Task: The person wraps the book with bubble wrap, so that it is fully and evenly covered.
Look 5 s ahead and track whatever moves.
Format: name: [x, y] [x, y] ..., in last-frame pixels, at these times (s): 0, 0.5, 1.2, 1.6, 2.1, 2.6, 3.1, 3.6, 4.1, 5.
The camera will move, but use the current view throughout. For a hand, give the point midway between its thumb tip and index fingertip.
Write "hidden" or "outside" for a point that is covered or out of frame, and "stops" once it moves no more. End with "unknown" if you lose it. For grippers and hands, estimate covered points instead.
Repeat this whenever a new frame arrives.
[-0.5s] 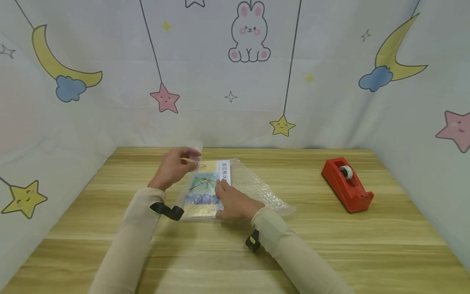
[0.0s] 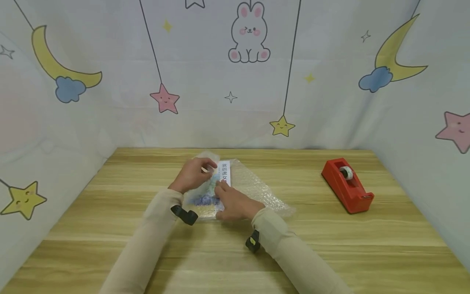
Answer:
left hand: [210, 170] [215, 174] [208, 183] stops
right hand: [214, 205] [214, 205] [215, 205] [216, 203] [222, 201] [243, 195] [264, 195] [271, 201] [265, 204] [252, 197]

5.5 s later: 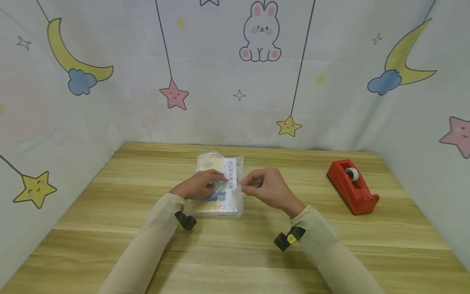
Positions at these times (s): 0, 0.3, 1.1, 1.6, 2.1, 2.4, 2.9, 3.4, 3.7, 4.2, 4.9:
left hand: [217, 183] [216, 183] [211, 180] [207, 179] [213, 175] [211, 186] [209, 193] stops
right hand: [237, 188] [223, 190] [207, 201] [204, 203] [205, 210] [206, 212] [210, 211] [261, 195] [317, 183] [362, 191] unknown

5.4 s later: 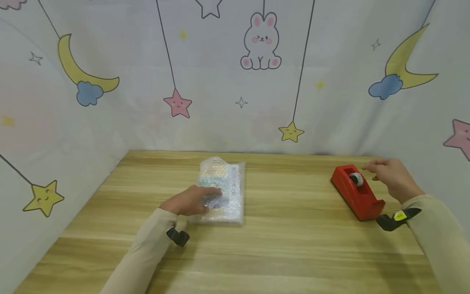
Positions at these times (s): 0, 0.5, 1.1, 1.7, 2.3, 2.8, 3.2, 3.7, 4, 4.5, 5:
strip of clear tape: [362, 170] [371, 186] [382, 208] [382, 224] [372, 220] [327, 201] [299, 192] [271, 185] [253, 184] [236, 185] [225, 182]

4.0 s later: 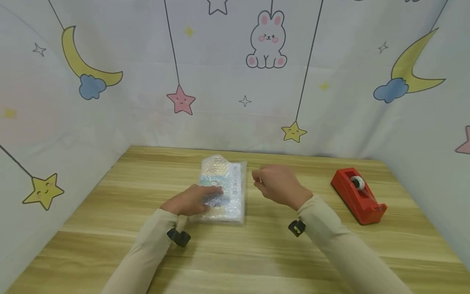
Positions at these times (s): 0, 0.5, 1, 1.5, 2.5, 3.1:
strip of clear tape: [255, 184] [237, 184] [226, 181] [222, 183] [224, 183] [228, 180]
left hand: [212, 200] [213, 200] [213, 199] [212, 198] [212, 190] [213, 191]
right hand: [252, 185] [235, 184] [226, 179] [218, 181] [222, 186] [231, 185]

